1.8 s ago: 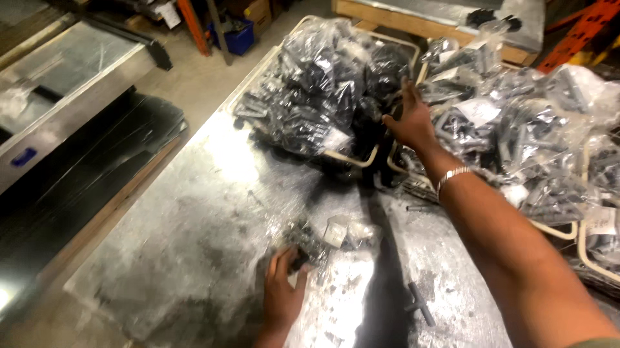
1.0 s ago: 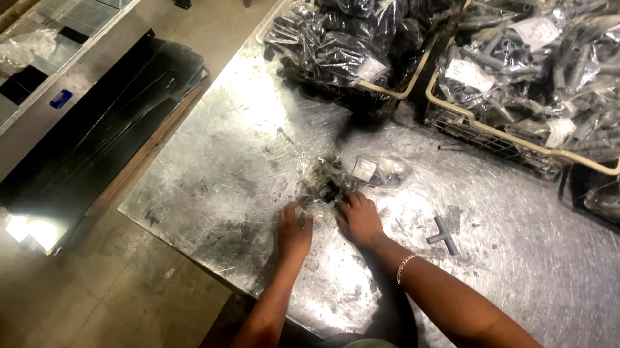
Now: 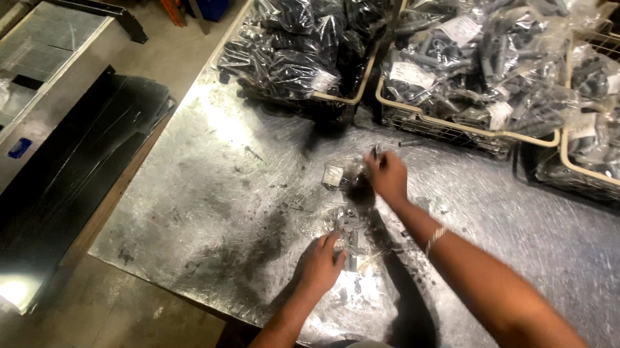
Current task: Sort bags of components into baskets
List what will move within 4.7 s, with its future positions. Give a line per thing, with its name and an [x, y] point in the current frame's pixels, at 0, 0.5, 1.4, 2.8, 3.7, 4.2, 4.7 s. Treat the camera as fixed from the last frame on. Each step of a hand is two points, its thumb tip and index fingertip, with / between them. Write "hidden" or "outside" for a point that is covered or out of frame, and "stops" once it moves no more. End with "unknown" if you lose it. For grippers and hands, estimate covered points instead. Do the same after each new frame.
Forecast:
clear bag of gray fittings: [347, 237] [349, 233] [382, 241] [399, 233] [419, 248] [415, 258] [421, 244]
left hand: [345, 252]/[339, 233] [328, 231]/[319, 213] [318, 237]/[319, 236] [403, 267]/[397, 249] [394, 237]/[395, 238] [404, 238]/[402, 238] [410, 236]/[413, 237]
right hand: [366, 156]/[371, 164] [377, 165]/[379, 172] [418, 237]/[417, 229] [425, 246]/[422, 243] [438, 238]/[425, 226] [420, 242]/[420, 237] [449, 209]/[436, 215]

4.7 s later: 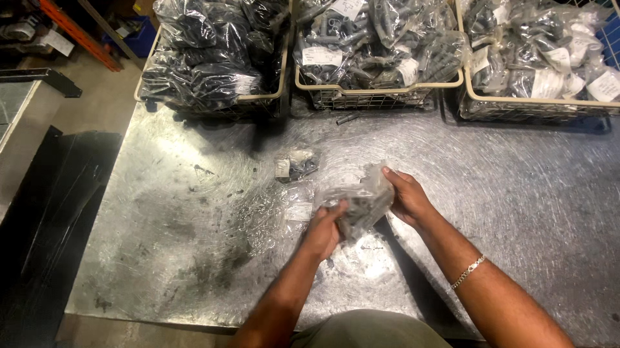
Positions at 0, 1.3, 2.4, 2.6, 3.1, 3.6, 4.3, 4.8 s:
clear bag of gray fittings: [358, 205] [402, 250] [361, 188] [364, 81] outside hidden hidden hidden
short black tube: [346, 119] [346, 119] [346, 119] [343, 119] [337, 121] [331, 122] [488, 71] hidden
left hand: [347, 200]/[354, 201] [369, 268]/[373, 267] [370, 231]/[348, 193] [361, 216]/[341, 186] [329, 220]/[325, 206] [323, 212]/[322, 200] [333, 219]/[332, 208] [350, 224]/[348, 209]
right hand: [381, 168]/[373, 176] [413, 209]/[413, 216] [362, 186]/[357, 183] [366, 75]/[359, 77] outside [338, 130]/[331, 126] [482, 70]/[481, 65] unknown

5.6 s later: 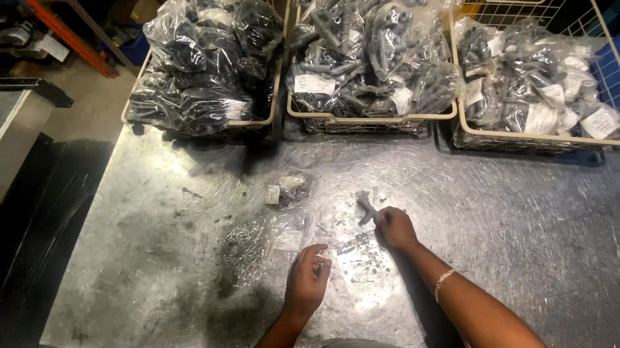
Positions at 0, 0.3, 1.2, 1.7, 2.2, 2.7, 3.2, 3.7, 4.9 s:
small labeled bag of dark parts: [288, 190] [288, 190] [288, 190] [282, 194] [320, 202] [364, 216] [550, 71] [486, 36] [486, 36]
gray T-shaped fitting: [369, 210] [388, 195] [414, 88] [411, 89] [411, 89] hidden hidden hidden hidden
empty clear plastic bag with label: [263, 247] [263, 247] [263, 247] [263, 247] [263, 247] [263, 247] [268, 236] [264, 236] [335, 279]
left hand: [327, 261]/[326, 247] [324, 257]/[322, 244] [312, 241]/[312, 233] [295, 243]/[297, 236] [307, 207]/[294, 199] [345, 226]/[334, 210] [278, 250]/[271, 240] [275, 240]/[265, 232] [314, 281]/[315, 270]
right hand: [383, 219]/[376, 222] [388, 206]/[385, 209] [407, 108]/[425, 92] [299, 210]/[283, 180] [337, 209]/[329, 206] [381, 222]/[381, 206] [564, 68]/[552, 66] [539, 51]/[536, 46] [362, 281]/[356, 272]

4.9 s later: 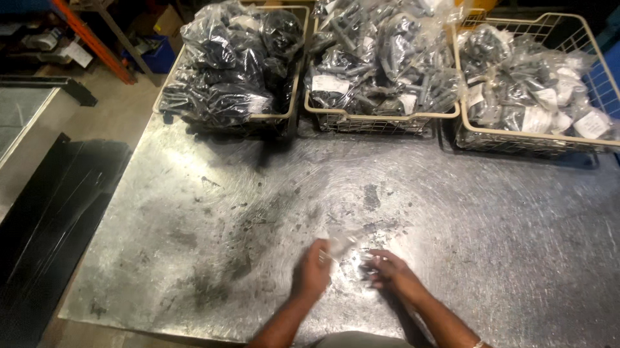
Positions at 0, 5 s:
left hand: [327, 257]/[329, 248] [343, 278]/[340, 270]
right hand: [372, 259]/[366, 254] [407, 285]/[409, 280]

